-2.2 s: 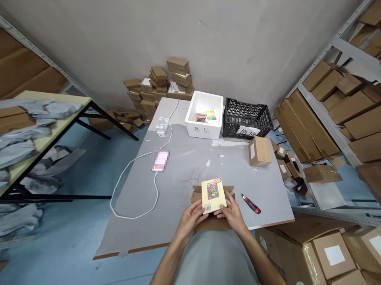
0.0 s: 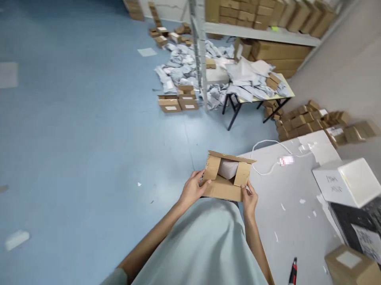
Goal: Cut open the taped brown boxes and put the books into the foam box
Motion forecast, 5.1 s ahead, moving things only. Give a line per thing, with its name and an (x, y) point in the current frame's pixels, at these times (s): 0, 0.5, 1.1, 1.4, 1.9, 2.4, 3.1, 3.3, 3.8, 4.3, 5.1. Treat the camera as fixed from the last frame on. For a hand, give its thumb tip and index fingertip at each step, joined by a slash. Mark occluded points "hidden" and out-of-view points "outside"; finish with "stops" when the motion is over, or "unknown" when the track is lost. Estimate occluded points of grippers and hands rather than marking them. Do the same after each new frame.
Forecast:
open brown cardboard box: (226, 177) (171, 125) (101, 77) (89, 74) (122, 92) (136, 101) (132, 93) (132, 93) hidden hidden hidden
left hand: (208, 180)/(208, 170) (154, 135)/(154, 131) (87, 86)/(87, 89) (73, 81)/(75, 84) (111, 97)/(112, 98) (129, 107)/(129, 108) (104, 69)/(106, 73) (108, 55)/(114, 66) (169, 120)/(173, 126) unknown
right hand: (243, 184)/(244, 179) (193, 127)/(196, 129) (131, 80)/(133, 82) (111, 81)/(116, 82) (134, 97)/(138, 98) (140, 105)/(145, 106) (125, 76)/(129, 82) (124, 66)/(134, 79) (153, 119)/(168, 127) (212, 213)/(217, 207) outside

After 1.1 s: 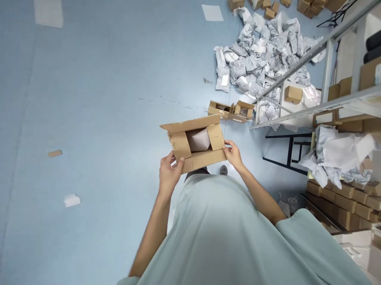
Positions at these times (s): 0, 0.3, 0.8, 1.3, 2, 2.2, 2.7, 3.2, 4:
open brown cardboard box: (196, 143) (173, 105) (186, 97) (192, 101) (194, 100) (194, 100) hidden hidden hidden
left hand: (181, 158)/(176, 150) (156, 116)/(155, 113) (174, 101)/(173, 101) (183, 107)/(182, 106) (189, 97)/(188, 101) (215, 116)/(211, 121) (263, 260)/(256, 243) unknown
right hand: (223, 146)/(221, 142) (193, 119)/(195, 116) (196, 107)/(199, 107) (196, 111)/(199, 111) (208, 114)/(209, 119) (230, 146)/(227, 147) outside/(256, 257) outside outside

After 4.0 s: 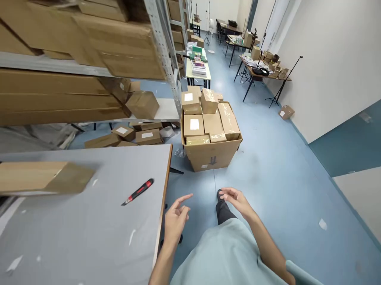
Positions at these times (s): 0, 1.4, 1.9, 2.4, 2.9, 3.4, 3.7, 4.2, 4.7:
wide brown box with yellow tape: (190, 101) (188, 97) (186, 99) (183, 102) (97, 205) outside outside outside outside
wide brown box with yellow tape: (209, 101) (205, 98) (208, 101) (205, 101) (124, 162) (87, 247) (80, 251) outside (8, 281)
left hand: (188, 208)/(191, 198) (187, 106)/(181, 107) unknown
right hand: (222, 196)/(220, 191) (208, 99)/(212, 103) (211, 100)/(213, 106) (211, 105)/(210, 108) (141, 151)/(138, 155) (96, 237)/(96, 231) (85, 246)/(84, 241) (51, 238)/(64, 232) (204, 118)/(205, 122)

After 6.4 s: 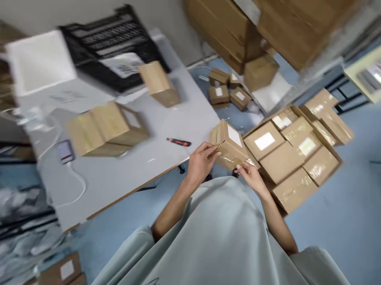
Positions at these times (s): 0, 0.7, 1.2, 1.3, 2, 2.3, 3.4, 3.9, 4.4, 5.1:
wide brown box with yellow tape: (88, 135) (88, 135) (88, 135) (88, 135) (88, 135) (88, 135) hidden hidden (46, 119) (46, 119)
wide brown box with yellow tape: (119, 123) (119, 123) (119, 123) (119, 123) (119, 123) (119, 123) (92, 127) (74, 110) stops
narrow brown box with yellow tape: (229, 145) (146, 124) (145, 125) (145, 125) (145, 125) (145, 125) (123, 127) (111, 109) (109, 106) (102, 102)
narrow brown box with yellow tape: (252, 161) (252, 161) (244, 159) (245, 160) (243, 157) (210, 144) (137, 122) (122, 98) (123, 95) (121, 94)
left hand: (217, 151)/(219, 145) (140, 135)/(145, 133) (233, 157)/(237, 154) (240, 157)/(242, 153) (230, 152)/(230, 141) (195, 140)/(195, 127) unknown
right hand: (233, 165)/(234, 169) (176, 161)/(179, 158) (245, 169)/(245, 168) (248, 169)/(248, 168) (256, 175)/(251, 167) (215, 159)/(214, 154) (136, 133)/(149, 127) (123, 106)/(136, 103) (131, 107)/(144, 105) (136, 91)/(155, 84)

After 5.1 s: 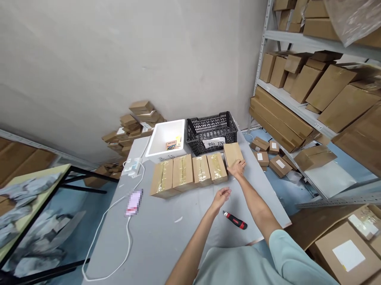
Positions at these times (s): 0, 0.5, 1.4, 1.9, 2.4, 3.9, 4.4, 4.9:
brown box with clear tape and label: (233, 156) (239, 202) (191, 236) (190, 237) (193, 231) (187, 230) (187, 227) (189, 227)
left hand: (232, 190)/(230, 188) (191, 218)/(191, 216) (160, 265)/(165, 242) (163, 250)/(167, 249) unknown
right hand: (226, 166)/(238, 160) (238, 227)/(251, 206) (195, 260)/(211, 233) (198, 230)/(203, 230) (208, 236)/(211, 227) (196, 243)/(202, 230) (197, 231)/(202, 233) (202, 245)/(202, 234)

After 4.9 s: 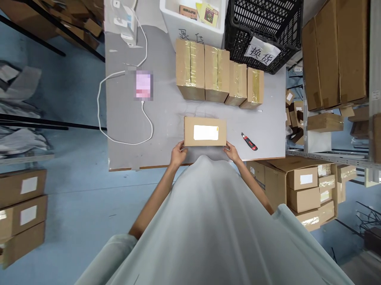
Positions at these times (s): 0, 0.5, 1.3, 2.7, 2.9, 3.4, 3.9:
brown box with clear tape and label: (205, 132) (205, 136) (216, 132) (223, 133) (224, 133) (207, 135) (212, 137)
left hand: (187, 148)/(187, 141) (186, 138)/(184, 135) unknown
right hand: (222, 148)/(220, 141) (225, 136)/(225, 135) (237, 130)/(238, 127) (244, 129)/(243, 125) (238, 132)/(239, 125) (224, 133)/(223, 132) (229, 131)/(229, 128)

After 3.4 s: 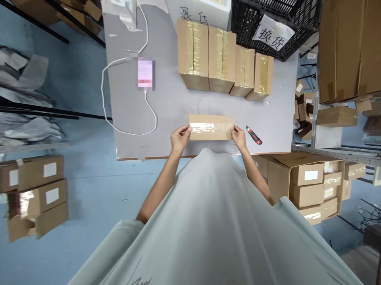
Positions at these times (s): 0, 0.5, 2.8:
wide brown box with yellow tape: (193, 53) (193, 53) (221, 63)
wide brown box with yellow tape: (222, 59) (222, 59) (250, 67)
narrow brown box with yellow tape: (243, 70) (243, 70) (266, 78)
narrow brown box with yellow tape: (262, 76) (262, 76) (279, 86)
left hand: (192, 128)/(190, 126) (193, 123)/(196, 127) (215, 74)/(209, 69)
right hand: (228, 126)/(228, 125) (233, 123)/(233, 120) (274, 95)/(277, 99)

